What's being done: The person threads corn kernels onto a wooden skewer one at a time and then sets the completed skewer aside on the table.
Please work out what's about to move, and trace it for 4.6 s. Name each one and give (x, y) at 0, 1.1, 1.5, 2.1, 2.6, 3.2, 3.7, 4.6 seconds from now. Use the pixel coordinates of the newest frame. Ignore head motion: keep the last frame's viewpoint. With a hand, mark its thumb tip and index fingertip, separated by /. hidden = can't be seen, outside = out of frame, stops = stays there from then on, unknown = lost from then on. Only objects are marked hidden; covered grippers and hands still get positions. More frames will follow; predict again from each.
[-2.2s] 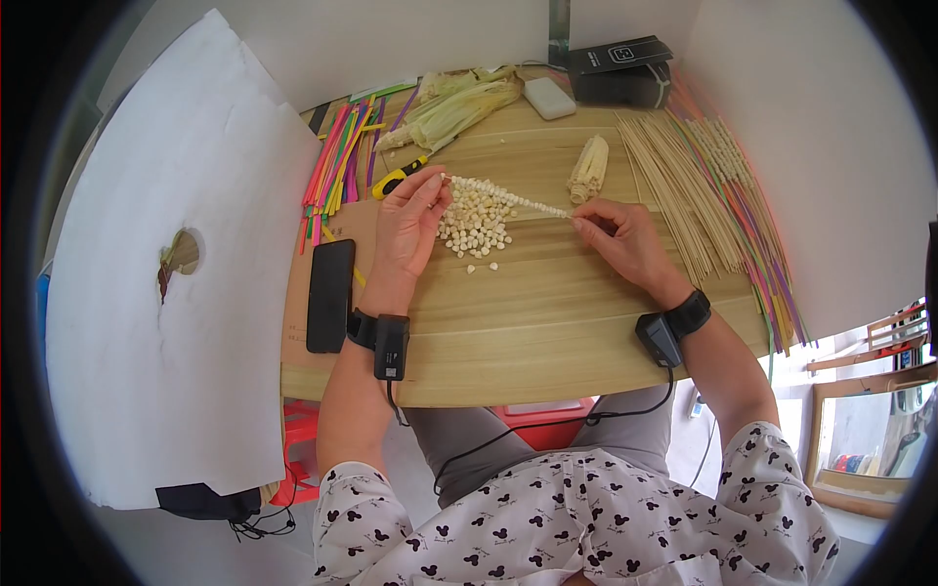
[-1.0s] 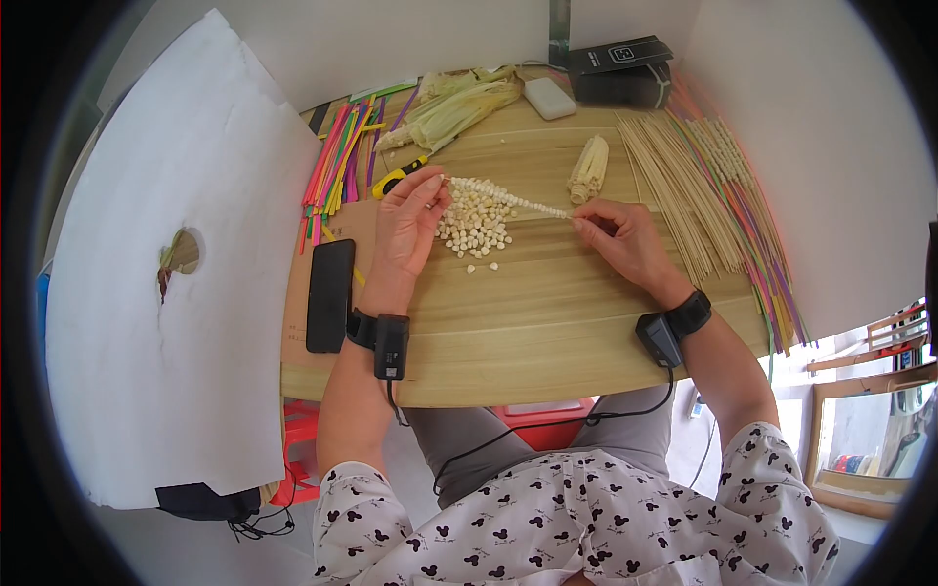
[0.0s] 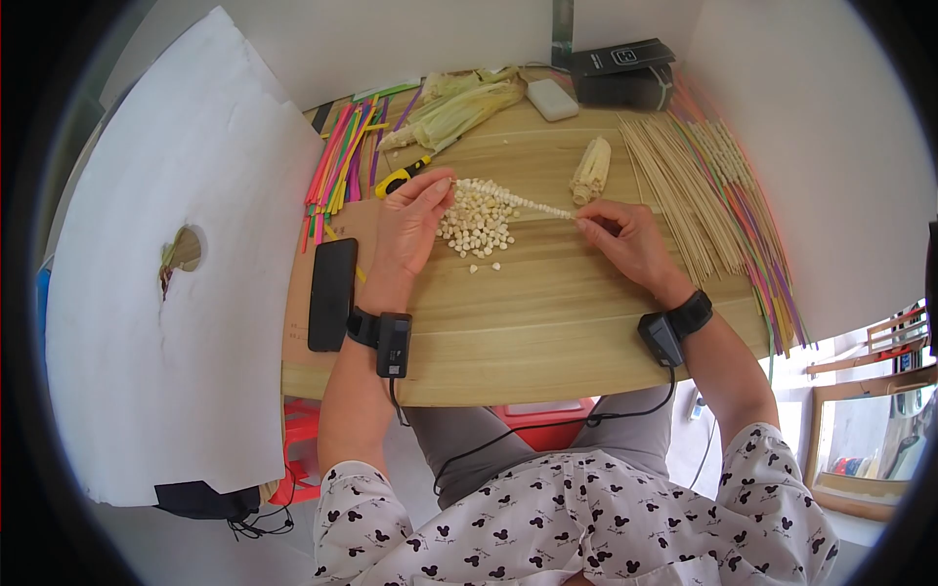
pale corn kernel: (453, 182) (445, 174) (443, 175) (426, 173) stops
left hand: (441, 185)/(446, 170) (434, 186)/(438, 167) (433, 186)/(438, 168) (418, 180)/(425, 171) (413, 175)/(422, 167) (409, 174)/(418, 170) (414, 179)/(426, 162) (424, 179)/(425, 158)

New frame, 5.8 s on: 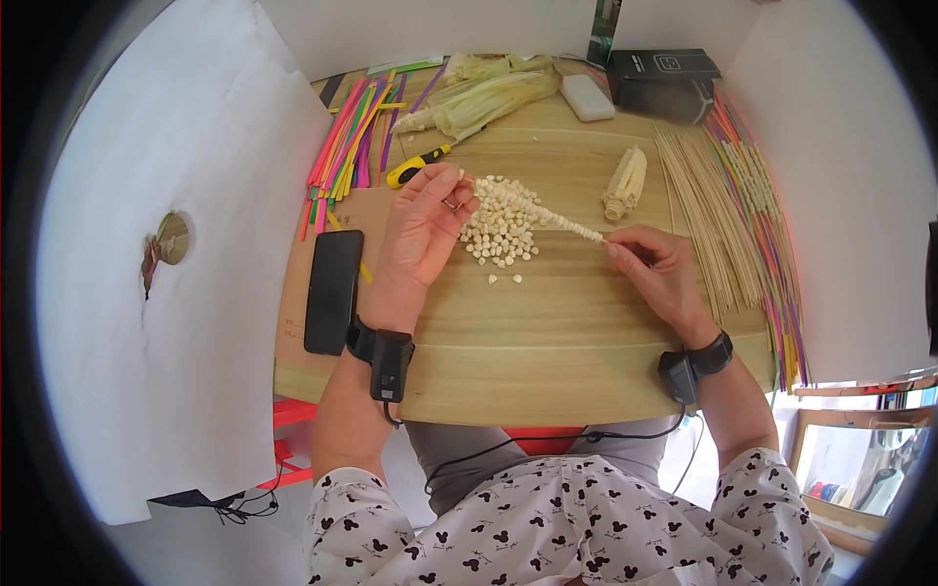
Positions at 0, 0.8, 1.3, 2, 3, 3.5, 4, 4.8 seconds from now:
left hand: (444, 175)/(450, 168) (448, 176)/(458, 163) (449, 177)/(463, 159) (459, 176)/(457, 156) (453, 179)/(461, 161) (457, 182)/(462, 162) (454, 183)/(460, 164) (461, 190)/(467, 171)

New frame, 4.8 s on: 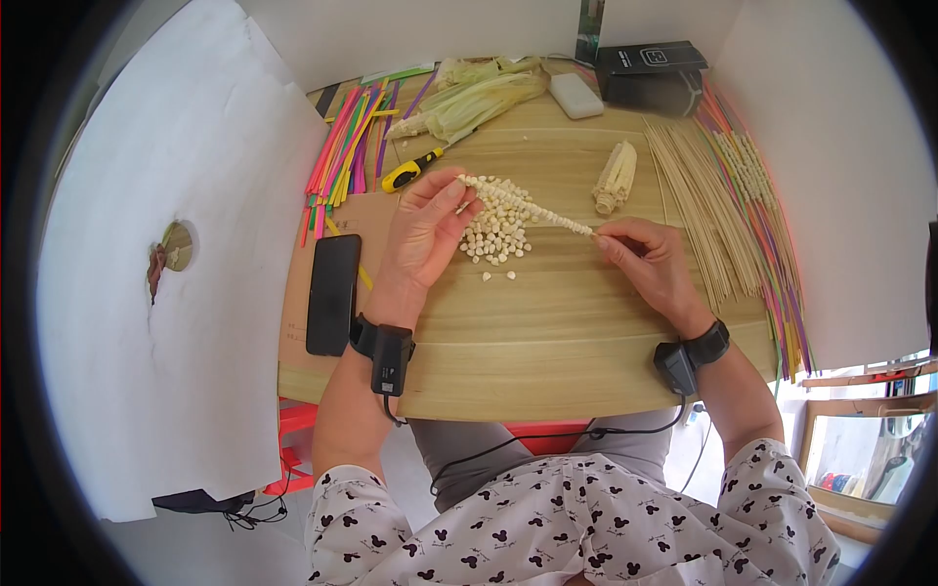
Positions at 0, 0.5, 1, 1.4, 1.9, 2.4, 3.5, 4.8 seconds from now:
wooden skewer threaded with corn kernels: (555, 218) (559, 216) (559, 217) (567, 206) (577, 185) (541, 217) (532, 206) (555, 212)
pale corn kernel: (462, 177) (468, 178) (471, 178) (478, 162) (498, 121) (453, 155) hidden hidden
left hand: (451, 190)/(456, 171) (457, 191)/(461, 173) (461, 189)/(466, 173) (466, 184)/(475, 171) (522, 218)/(529, 208) (546, 234)/(549, 225) (546, 235)/(554, 230) (553, 245)/(564, 233)
right hand: (604, 244)/(600, 236) (607, 240)/(604, 234) (607, 241)/(604, 235) (613, 233)/(610, 231) (617, 227)/(609, 232) (594, 263)/(588, 257) (577, 274)/(571, 285) (584, 270)/(568, 281)

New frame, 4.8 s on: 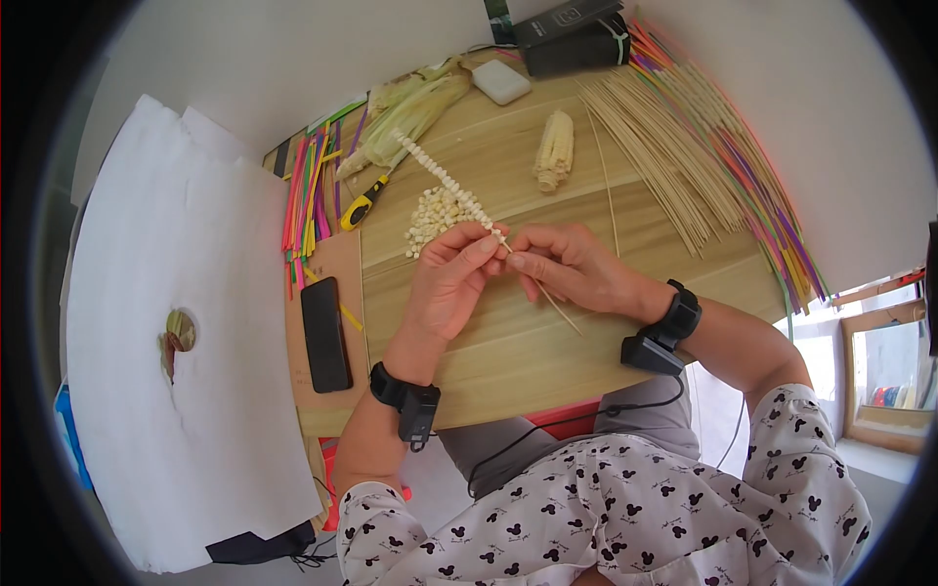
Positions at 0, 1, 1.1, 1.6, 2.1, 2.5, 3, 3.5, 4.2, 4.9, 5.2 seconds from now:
wooden skewer threaded with corn kernels: (475, 211) (474, 218) (475, 219) (477, 218) (475, 220) (475, 219) (470, 223) stops
left hand: (484, 243)/(493, 227) (473, 236)/(483, 219) (473, 238)/(483, 222) (478, 242)/(483, 226) (465, 233)/(472, 213) (472, 236)/(474, 222) (452, 227)/(465, 208) (457, 232)/(466, 211) (452, 232)/(462, 212) (452, 233)/(462, 217) (438, 225)/(446, 205)

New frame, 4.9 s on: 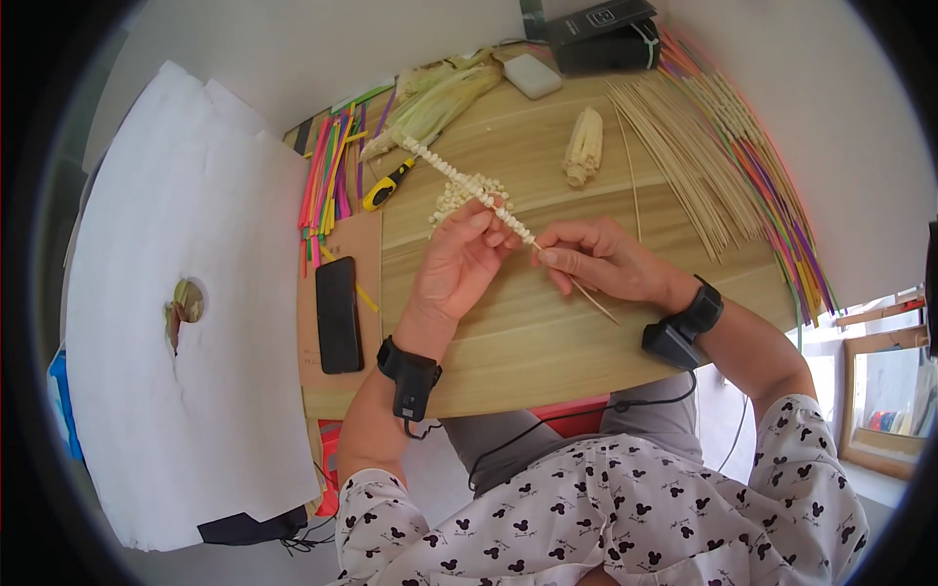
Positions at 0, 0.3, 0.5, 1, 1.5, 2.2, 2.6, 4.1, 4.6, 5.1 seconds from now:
left hand: (484, 218)/(495, 203) (470, 208)/(479, 189) (473, 210)/(480, 190) (476, 218)/(491, 198) (479, 213)/(490, 194) (471, 212)/(483, 193) (458, 206)/(472, 187) (440, 200)/(455, 178) (452, 203)/(470, 182) (430, 197)/(444, 176)

